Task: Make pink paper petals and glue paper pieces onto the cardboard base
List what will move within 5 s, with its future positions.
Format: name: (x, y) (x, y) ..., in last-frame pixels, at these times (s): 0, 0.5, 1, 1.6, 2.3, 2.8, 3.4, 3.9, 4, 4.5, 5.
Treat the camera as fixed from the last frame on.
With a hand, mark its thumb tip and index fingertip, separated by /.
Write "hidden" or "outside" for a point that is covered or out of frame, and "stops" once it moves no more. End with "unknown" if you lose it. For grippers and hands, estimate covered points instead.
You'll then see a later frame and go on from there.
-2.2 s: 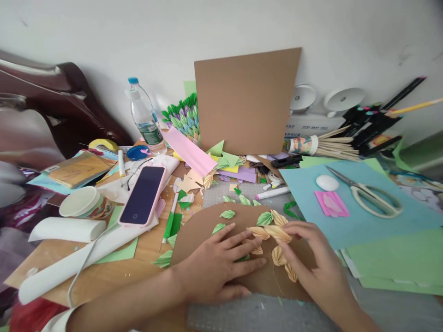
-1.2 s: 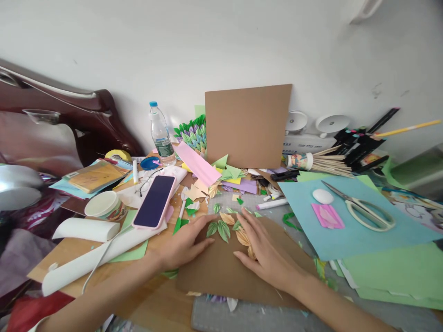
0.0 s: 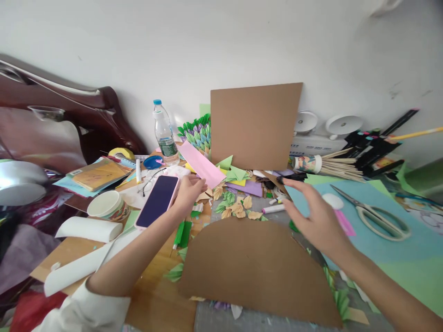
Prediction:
long light pink crepe paper sheet: (201, 164) (207, 163) (226, 178) (214, 185) stops
folded bright pink crepe paper: (345, 224) (336, 222) (320, 217) (239, 234) (242, 246) (220, 241) (219, 260) (218, 258) (218, 257) (218, 255) (217, 261)
light pink paper petal: (339, 223) (339, 223) (330, 217) (244, 244) (247, 258) (258, 260) (246, 262) (246, 265) (245, 264) (245, 259) (248, 261)
left hand: (206, 176)/(205, 174) (215, 169)/(216, 166) (215, 167)/(207, 152) (250, 243)/(259, 257) (248, 272)/(245, 249) (235, 245)/(224, 246) (249, 262)/(246, 268) (244, 255)/(247, 270) (243, 253)/(246, 267) (245, 254)/(227, 267) (247, 258)/(232, 271)
right hand: (284, 200)/(283, 184) (331, 228)/(337, 222) (333, 223)/(333, 221) (260, 266)/(252, 253) (250, 263)/(253, 273) (257, 261)/(267, 272) (246, 265)/(257, 273) (250, 260)/(252, 276) (249, 261)/(252, 278) (254, 260)/(259, 277) (259, 257)/(263, 274)

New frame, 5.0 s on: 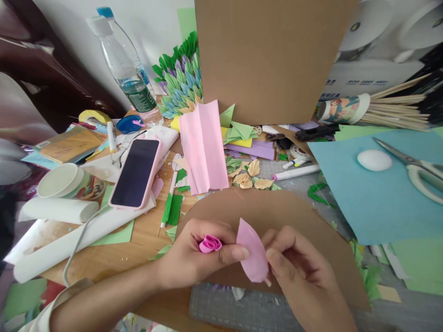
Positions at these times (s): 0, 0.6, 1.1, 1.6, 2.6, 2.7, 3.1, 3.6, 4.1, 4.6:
long light pink crepe paper sheet: (203, 148) (203, 148) (203, 148) (203, 148) (190, 124) (179, 112) (174, 107) (177, 136) stops
folded bright pink crepe paper: (210, 244) (209, 248) (207, 240) (205, 210) (202, 143) (204, 147) (221, 176) stops
light pink paper petal: (252, 251) (258, 253) (252, 246) (255, 230) (242, 229) (243, 230) (244, 226) (253, 236) (251, 271) (258, 270)
left hand: (251, 252)/(229, 267) (252, 262)/(245, 271) (245, 244)/(234, 253) (227, 203)/(231, 209) (192, 138)/(186, 129) (177, 125)/(174, 109) (221, 125)/(212, 90) (258, 231)/(254, 238) (256, 264)/(256, 282) (254, 264)/(258, 288)
right hand: (270, 248)/(273, 268) (265, 248)/(260, 263) (271, 251)/(273, 254) (264, 229)/(264, 237) (257, 229)/(253, 237) (257, 229)/(253, 237) (257, 225)/(254, 230) (268, 238)/(266, 241) (266, 266)/(266, 279) (259, 268)/(264, 274)

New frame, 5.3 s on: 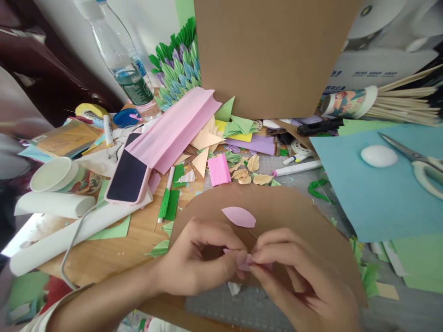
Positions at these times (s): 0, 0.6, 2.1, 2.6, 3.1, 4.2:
light pink paper petal: (244, 260) (243, 263) (250, 255) (249, 245) (247, 247) (243, 251)
left hand: (247, 256)/(249, 280) (244, 254)/(248, 280) (247, 253)/(250, 265) (254, 246)/(269, 260) (254, 262)/(269, 266) (258, 261)/(260, 242)
right hand: (255, 267)/(252, 269) (257, 268)/(254, 266) (264, 250)/(263, 258) (266, 250)/(257, 252) (263, 251)/(260, 257) (265, 250)/(257, 256)

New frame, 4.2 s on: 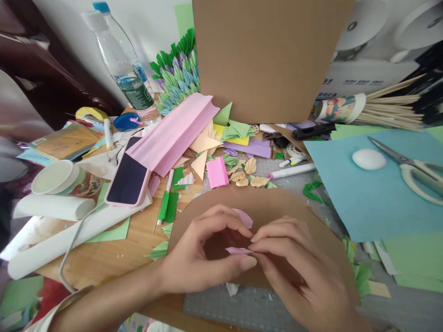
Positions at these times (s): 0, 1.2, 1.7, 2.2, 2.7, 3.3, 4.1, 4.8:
light pink paper petal: (240, 251) (251, 248) (257, 254) (246, 247) (251, 250) (254, 258) (252, 251) (246, 250)
left hand: (255, 260)/(257, 241) (248, 253)/(262, 251) (250, 255)/(260, 249) (247, 249)/(256, 256) (250, 253)/(263, 253) (252, 263)/(266, 257) (248, 245)/(265, 256) (253, 259)/(267, 250)
right hand: (261, 250)/(253, 255) (259, 251)/(263, 259) (255, 254)/(260, 261) (261, 254)/(256, 259) (264, 255)/(256, 249) (266, 256)/(262, 263) (267, 250)/(253, 257) (266, 251)/(274, 263)

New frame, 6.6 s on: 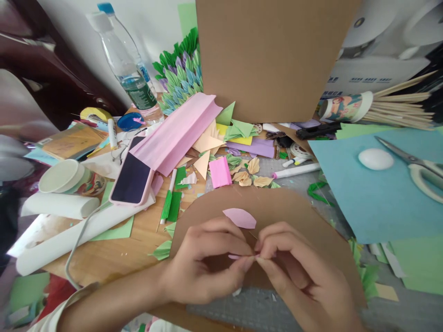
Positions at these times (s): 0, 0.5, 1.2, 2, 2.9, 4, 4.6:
light pink paper petal: (245, 256) (256, 257) (260, 266) (248, 245) (171, 267) (169, 254) (240, 215)
light pink paper petal: (240, 218) (240, 218) (240, 218) (240, 218) (240, 218) (240, 218) (234, 209)
left hand: (253, 264)/(260, 269) (250, 267)/(259, 264) (256, 271)/(266, 270) (252, 254)/(256, 251) (158, 192)/(171, 215) (173, 197)/(181, 211) (229, 217)/(239, 214)
right hand: (262, 256)/(265, 266) (262, 253)/(270, 259) (269, 262)/(271, 268) (272, 247)/(268, 253) (192, 274)/(187, 293) (189, 257)/(187, 267) (247, 220)/(240, 217)

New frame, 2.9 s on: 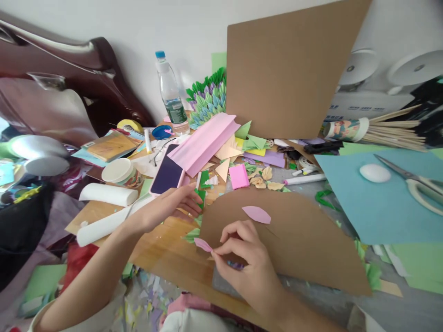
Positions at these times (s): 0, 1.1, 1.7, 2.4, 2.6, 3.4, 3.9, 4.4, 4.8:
folded bright pink crepe paper: (239, 176) (239, 176) (239, 176) (239, 176) (239, 176) (274, 217) (281, 246) (253, 233) (261, 238)
light pink paper petal: (203, 244) (201, 235) (259, 210) (275, 214) (310, 197) (370, 191) stops
light pink paper petal: (257, 214) (257, 214) (253, 205) (273, 212) (308, 195) (369, 186) stops
left hand: (199, 182)/(203, 203) (209, 188)/(211, 201) (250, 209)/(258, 207) (258, 208)/(261, 214) (249, 187)/(261, 188) (283, 209)/(280, 218) (289, 258)/(266, 254) (279, 241)/(244, 230) (269, 202)/(252, 226)
right hand: (222, 249)/(220, 261) (219, 236)/(218, 243) (264, 214)/(258, 211) (278, 212)/(273, 213) (319, 196)/(316, 198) (299, 234)/(282, 216) (316, 272)/(299, 240) (296, 236)/(278, 227) (279, 237)/(275, 243)

